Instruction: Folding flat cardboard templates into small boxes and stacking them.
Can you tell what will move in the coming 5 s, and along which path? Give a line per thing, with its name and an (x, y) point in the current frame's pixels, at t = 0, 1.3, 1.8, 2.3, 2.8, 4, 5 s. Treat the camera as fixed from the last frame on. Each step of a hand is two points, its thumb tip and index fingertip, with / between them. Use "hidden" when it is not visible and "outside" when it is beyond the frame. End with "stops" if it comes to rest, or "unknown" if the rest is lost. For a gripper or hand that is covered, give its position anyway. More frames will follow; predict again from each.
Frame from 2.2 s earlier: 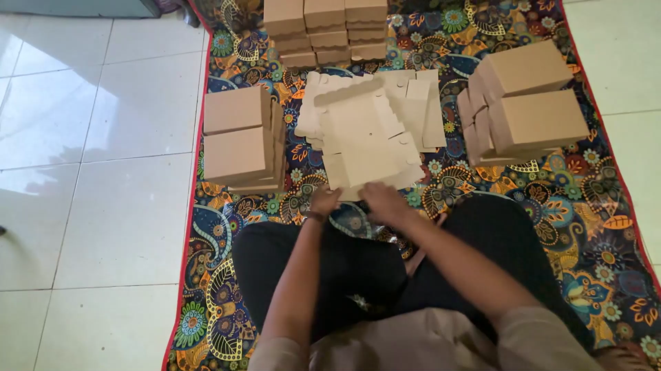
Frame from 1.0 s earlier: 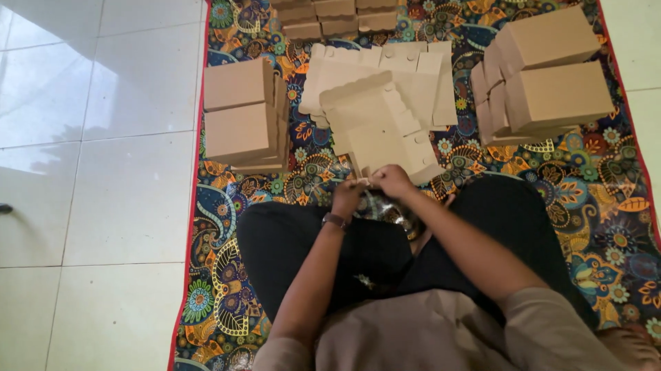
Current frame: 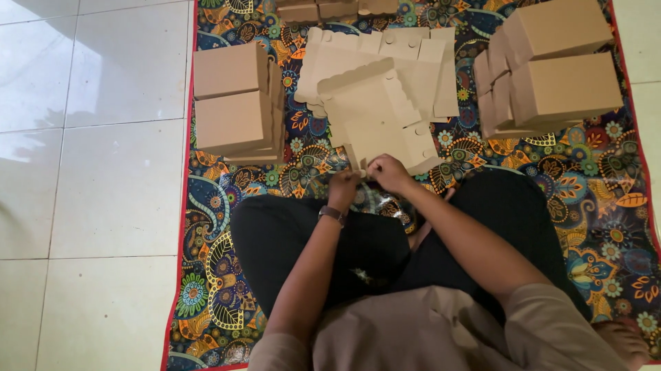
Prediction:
brown cardboard box template with scalloped lid: (376, 120) (376, 125) (357, 121) (345, 122) (341, 121) (352, 120) (355, 121)
left hand: (359, 174)/(362, 182) (369, 178)/(359, 176) (336, 174)/(322, 151) (379, 169)/(371, 173) (364, 163)/(363, 161) (371, 165)/(369, 158) (368, 162)/(368, 164)
right hand: (367, 172)/(369, 174) (371, 186)/(361, 180) (408, 157)/(416, 154) (394, 161)/(397, 161) (373, 160)/(376, 164) (369, 165)/(381, 173) (372, 164)/(373, 169)

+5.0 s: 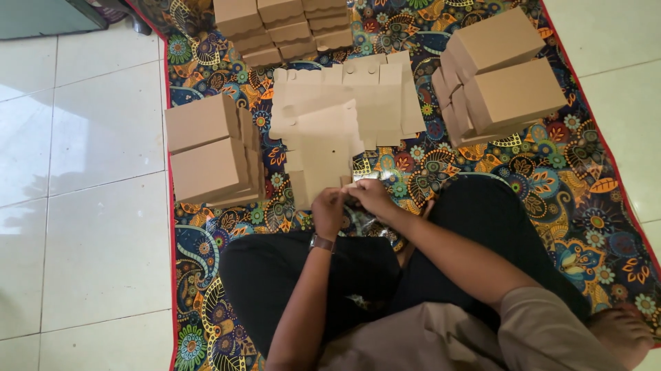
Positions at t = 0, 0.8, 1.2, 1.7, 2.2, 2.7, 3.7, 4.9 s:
brown cardboard box template with scalloped lid: (325, 153) (318, 156) (316, 157) (332, 157) (339, 154) (362, 159) (379, 179) (354, 171)
left hand: (343, 189)/(344, 191) (357, 206)/(354, 198) (367, 186)/(366, 186) (327, 197)/(316, 198) (351, 208)/(337, 194) (357, 206)/(349, 193) (350, 202)/(352, 196) (321, 192)/(321, 194)
right hand: (349, 190)/(350, 195) (358, 192)/(359, 189) (364, 192)/(363, 197) (375, 190)/(394, 177) (328, 173)/(344, 166) (318, 172)/(323, 167) (363, 162)/(362, 164) (334, 192)/(334, 196)

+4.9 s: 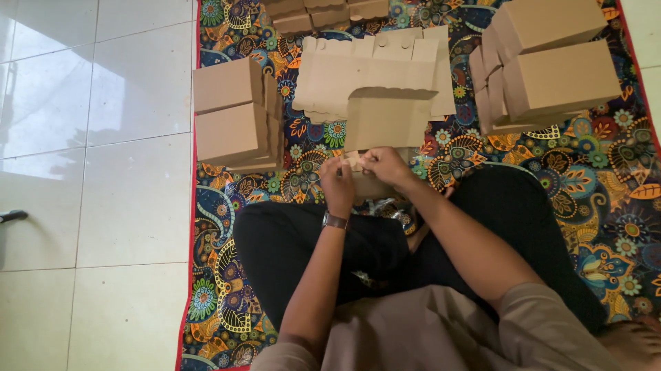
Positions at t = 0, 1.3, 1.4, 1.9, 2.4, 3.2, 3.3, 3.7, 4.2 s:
brown cardboard box template with scalloped lid: (384, 142) (365, 141) (368, 143) (341, 141) (339, 143) (335, 149) (338, 137) (330, 146) (334, 149)
left hand: (347, 160)/(347, 163) (351, 167)/(351, 170) (352, 171)/(354, 174) (334, 175)/(330, 177) (366, 131)/(359, 158) (338, 141)/(338, 135) (337, 138)/(341, 130) (357, 137)/(352, 142) (366, 159)/(367, 156)
right hand: (361, 162)/(361, 167) (355, 169)/(351, 167) (355, 176)/(353, 174) (379, 152)/(395, 148) (374, 145)/(376, 150) (378, 144)/(378, 146) (384, 144)/(383, 147) (366, 158)/(369, 156) (376, 154)/(376, 160)

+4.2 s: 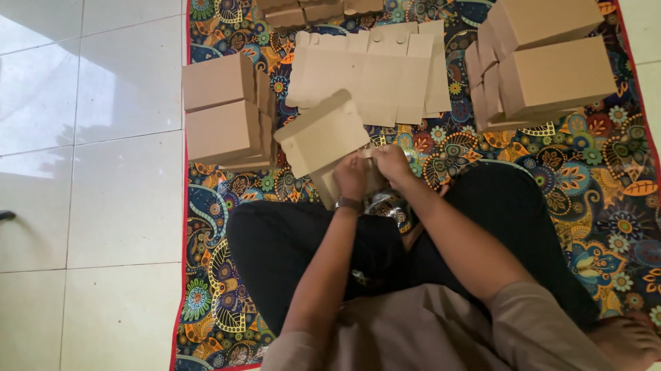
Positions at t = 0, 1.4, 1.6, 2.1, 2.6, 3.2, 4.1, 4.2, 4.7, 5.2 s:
brown cardboard box template with scalloped lid: (330, 149) (332, 147) (335, 147) (344, 151) (344, 143) (381, 154) (381, 153) (381, 154) (393, 146) (398, 150)
left hand: (362, 160)/(364, 157) (359, 164)/(357, 152) (365, 166)/(357, 159) (357, 163)/(351, 172) (310, 135)/(302, 124) (365, 139)/(362, 128) (364, 133)/(364, 133) (365, 134)/(365, 134) (371, 139)/(364, 130) (364, 141)/(356, 126)
right hand: (373, 154)/(373, 160) (368, 158)/(369, 157) (367, 164)/(367, 163) (370, 160)/(370, 158) (388, 142)/(396, 144) (381, 129)/(384, 127) (370, 141)/(370, 142) (370, 141)/(371, 142) (373, 142)/(376, 136) (368, 141)/(367, 132)

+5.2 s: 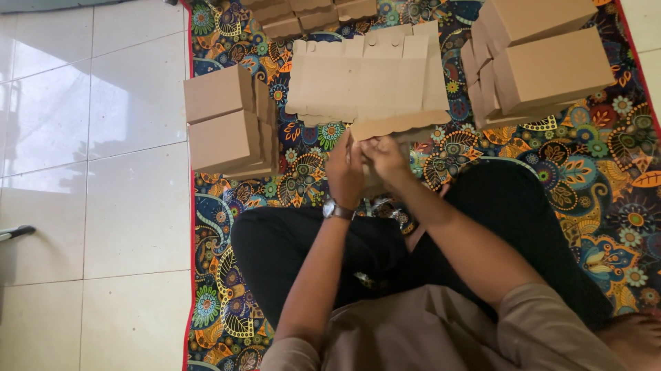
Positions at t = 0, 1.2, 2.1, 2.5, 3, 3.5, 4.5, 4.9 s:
brown cardboard box template with scalloped lid: (393, 149) (346, 151) (341, 153) (342, 154) (339, 153) (341, 154) (350, 157) (350, 155)
left hand: (357, 143)/(349, 128) (355, 139)/(353, 145) (354, 149)/(351, 143) (353, 147)/(353, 140) (353, 149)/(345, 148) (356, 150)/(353, 145) (327, 167)/(311, 135) (313, 163)/(317, 140)
right hand: (363, 142)/(361, 134) (371, 134)/(370, 129) (360, 143)/(359, 143) (361, 141)/(359, 143) (359, 146)/(356, 143) (358, 146)/(361, 141) (379, 144)/(377, 119) (393, 150)/(373, 116)

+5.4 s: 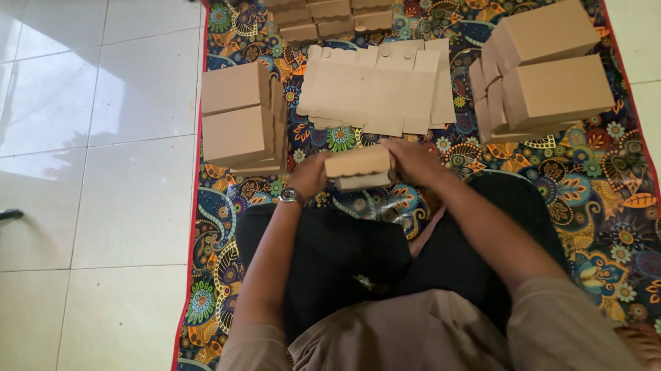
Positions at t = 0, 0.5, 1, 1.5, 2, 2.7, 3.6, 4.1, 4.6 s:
brown cardboard box template with scalloped lid: (359, 168) (361, 165) (366, 178) (367, 186) (368, 170) (362, 164) (364, 170) (361, 165) (352, 160)
left hand: (323, 169)/(330, 150) (327, 165)/(328, 144) (331, 175)/(342, 162) (337, 205)/(353, 166) (338, 166)/(339, 159) (343, 163)/(334, 147) (369, 208)/(363, 168) (368, 196)/(357, 159) (372, 191)/(342, 146)
right hand: (395, 157)/(384, 144) (387, 160)/(389, 150) (396, 166)/(381, 154) (400, 204)/(374, 160) (377, 176)/(379, 147) (375, 172)/(381, 155) (378, 179)/(382, 144) (378, 183)/(371, 146) (367, 195)/(366, 151)

